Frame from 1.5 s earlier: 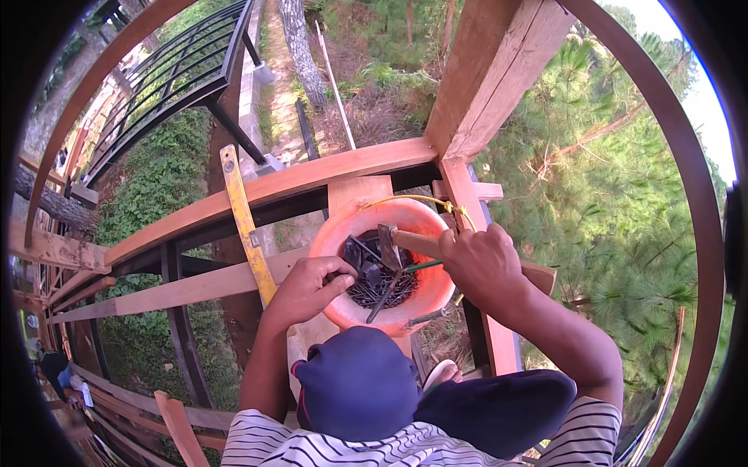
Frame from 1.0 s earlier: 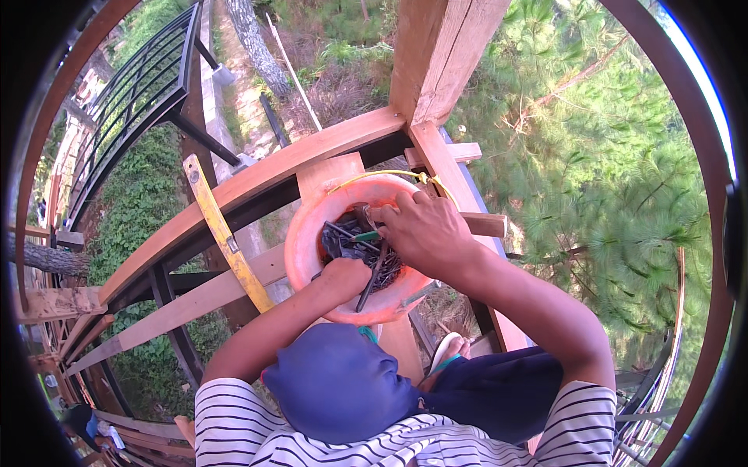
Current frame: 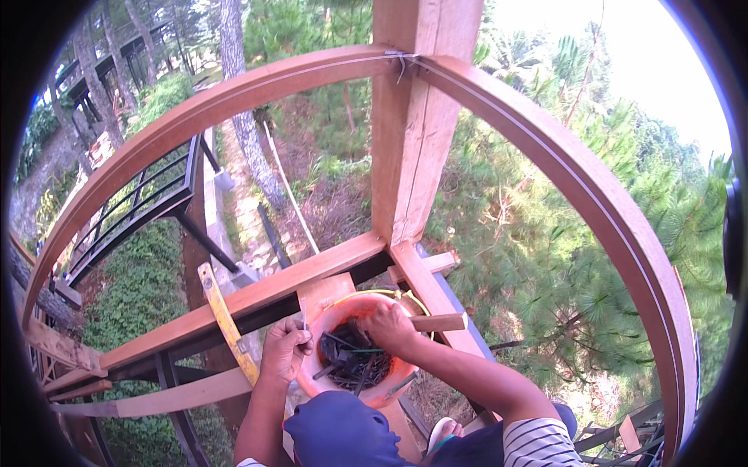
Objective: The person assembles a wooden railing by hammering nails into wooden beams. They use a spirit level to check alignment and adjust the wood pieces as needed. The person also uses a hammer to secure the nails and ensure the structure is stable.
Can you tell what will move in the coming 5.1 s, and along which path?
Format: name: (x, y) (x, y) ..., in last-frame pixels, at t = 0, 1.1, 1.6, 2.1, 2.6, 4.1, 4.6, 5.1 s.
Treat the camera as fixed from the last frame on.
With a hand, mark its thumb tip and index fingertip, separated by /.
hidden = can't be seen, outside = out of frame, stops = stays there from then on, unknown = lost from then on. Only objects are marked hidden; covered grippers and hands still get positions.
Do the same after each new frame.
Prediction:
wooden-handled hatchet hammer: (418, 323) (453, 264) (453, 209) (438, 162) (441, 156) (445, 138) (441, 226) (446, 315)
small metal nail: (304, 326) (424, 103) (422, 90) (421, 81) (423, 82) (425, 84) (422, 82) hidden
left hand: (306, 332)/(297, 335) (424, 87)/(429, 96) (423, 81)/(424, 90) (422, 72)/(443, 90) (409, 76)/(450, 78) (422, 79)/(452, 83) (419, 78)/(450, 82) (383, 143)/(405, 159)
right hand: (374, 328)/(373, 325) (451, 274)/(450, 237) (444, 213)/(454, 173) (437, 173)/(449, 146) (440, 162)/(456, 146) (440, 162)/(459, 153) (424, 182)/(444, 167) (443, 331)/(450, 311)

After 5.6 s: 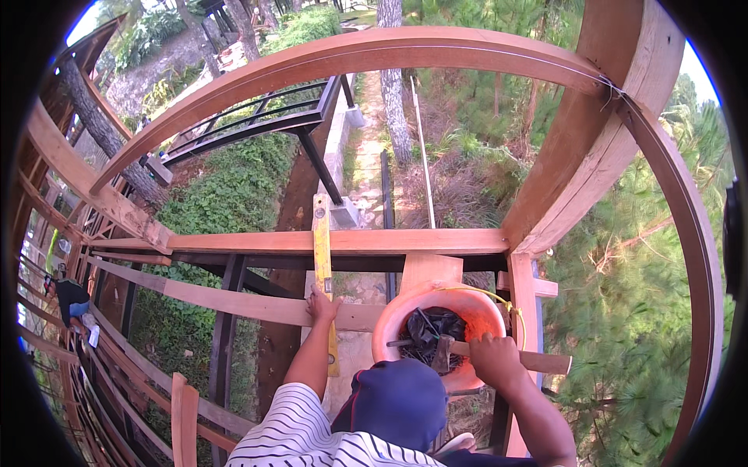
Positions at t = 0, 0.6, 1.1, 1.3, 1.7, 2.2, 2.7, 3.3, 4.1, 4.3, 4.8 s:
wooden-handled hatchet hammer: (491, 355) (477, 348) (456, 341) (456, 341) (457, 342) (457, 340) (457, 341) (456, 340) (462, 339) (498, 347) (590, 268)
yellow spirit level: (324, 284) (186, 258) (520, 111) (531, 111) (544, 109) (534, 102) (530, 98) (515, 104) (534, 104) (532, 104) (526, 100)
left hand: (338, 296)/(313, 288) (203, 266)/(199, 213) (420, 120)/(407, 56) (427, 123)/(410, 60) (435, 128)/(410, 58) (436, 132)/(405, 58) (430, 124)/(402, 52) (430, 131)/(402, 61) (430, 127)/(399, 55) (428, 129)/(399, 58) (431, 135)/(402, 64)
right hand: (477, 354)/(479, 350) (461, 349)/(462, 350) (454, 347)/(455, 346) (453, 347)/(454, 346) (453, 346)/(454, 346) (454, 347)/(454, 345) (454, 350)/(454, 346) (453, 347)/(454, 346) (456, 348)/(457, 345) (476, 350)/(472, 345) (606, 295)/(595, 290)

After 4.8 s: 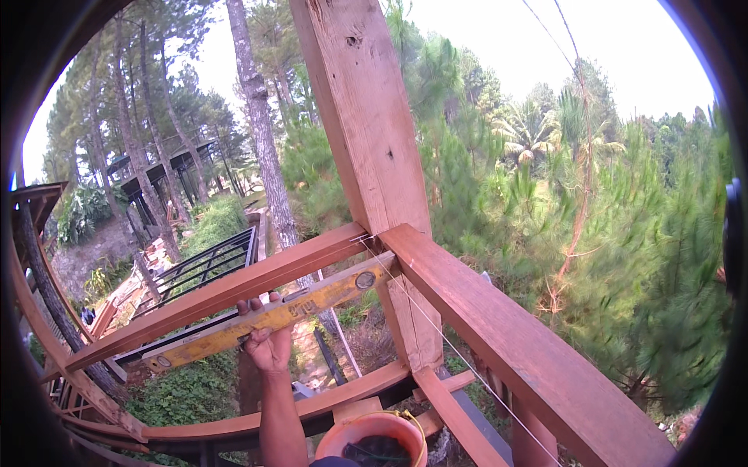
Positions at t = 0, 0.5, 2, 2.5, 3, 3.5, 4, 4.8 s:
wooden-handled hatchet hammer: (446, 354) (465, 246) (486, 269) (492, 273) (483, 275) (478, 370) (475, 364) (469, 370)
yellow spirit level: (269, 316) (268, 319) (276, 419) (336, 381) (313, 376) (253, 332) (274, 316) (267, 312)
left hand: (267, 336)/(240, 302) (265, 337)/(239, 302) (250, 410)/(259, 408) (395, 396)/(394, 391) (341, 386)/(353, 379) (224, 325)/(231, 322) (246, 308)/(252, 305) (236, 305)/(243, 301)
right hand: (471, 363)/(465, 364) (468, 337)/(463, 339) (471, 282)/(466, 286) (495, 267)/(486, 273) (482, 276)/(474, 286) (476, 333)/(472, 345) (472, 338)/(468, 356) (467, 346)/(463, 363)

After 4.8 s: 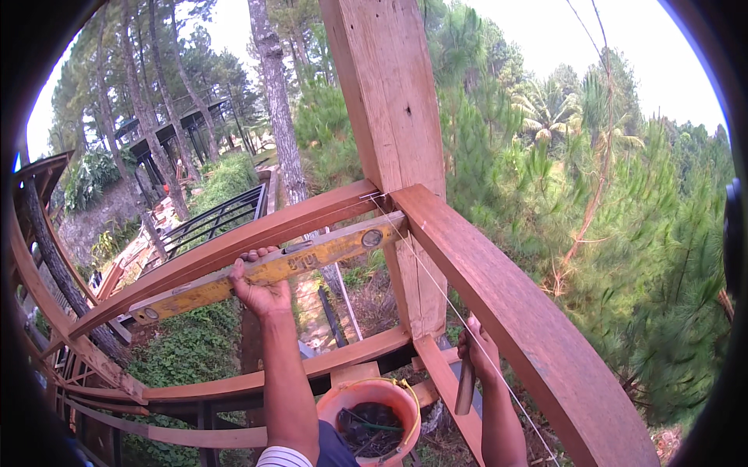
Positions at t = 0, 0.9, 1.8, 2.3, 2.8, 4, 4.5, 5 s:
yellow spirit level: (269, 270) (270, 268) (262, 259) (265, 256) (266, 256) (263, 256) (262, 255) (258, 252)
left hand: (236, 262)/(245, 258) (240, 261)/(248, 259) (240, 249)/(247, 245) (240, 248)/(249, 243) (241, 247)/(250, 241) (237, 247)/(245, 239) (222, 247)/(241, 238) (215, 248)/(229, 238)
right hand: (471, 320)/(466, 337) (472, 322)/(466, 334) (472, 329)/(469, 338) (469, 332)/(466, 340) (469, 331)/(465, 339) (466, 332)/(463, 340) (465, 333)/(458, 345) (457, 334)/(451, 351)

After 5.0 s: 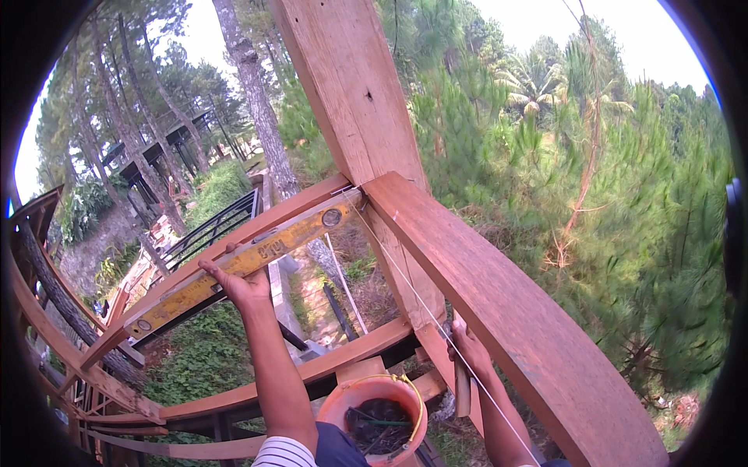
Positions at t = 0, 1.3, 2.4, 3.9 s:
left hand: (199, 264)/(212, 251) (215, 255)/(220, 253) stops

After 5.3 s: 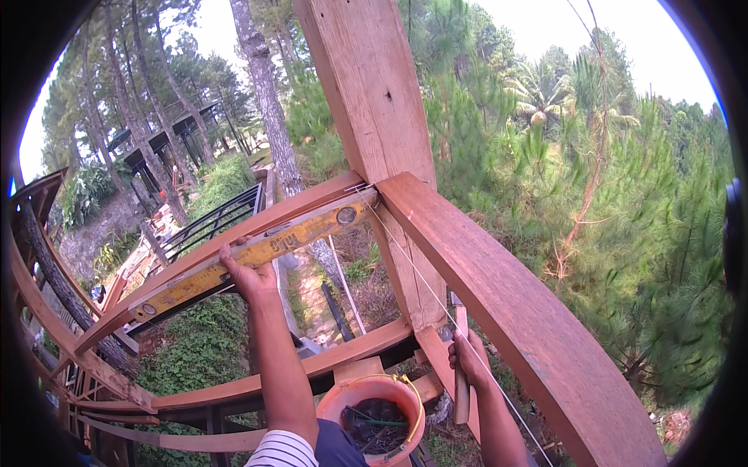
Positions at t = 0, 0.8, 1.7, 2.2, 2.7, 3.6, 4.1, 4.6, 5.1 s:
wooden-handled hatchet hammer: (462, 333) (463, 338) (458, 341) (466, 341) (473, 346) (461, 335) (452, 326) (415, 361) (395, 387)
yellow spirit level: (251, 255) (253, 258) (251, 251) (252, 252) (253, 252) hidden hidden (247, 283) (160, 425)
right hand: (457, 332)/(456, 342) (457, 336)/(456, 346) (454, 332)/(452, 339) (463, 321)/(459, 335) (470, 320)/(465, 340) (463, 345)/(461, 343) (440, 351)/(444, 341) (402, 385)/(413, 381) (407, 408)/(404, 394)

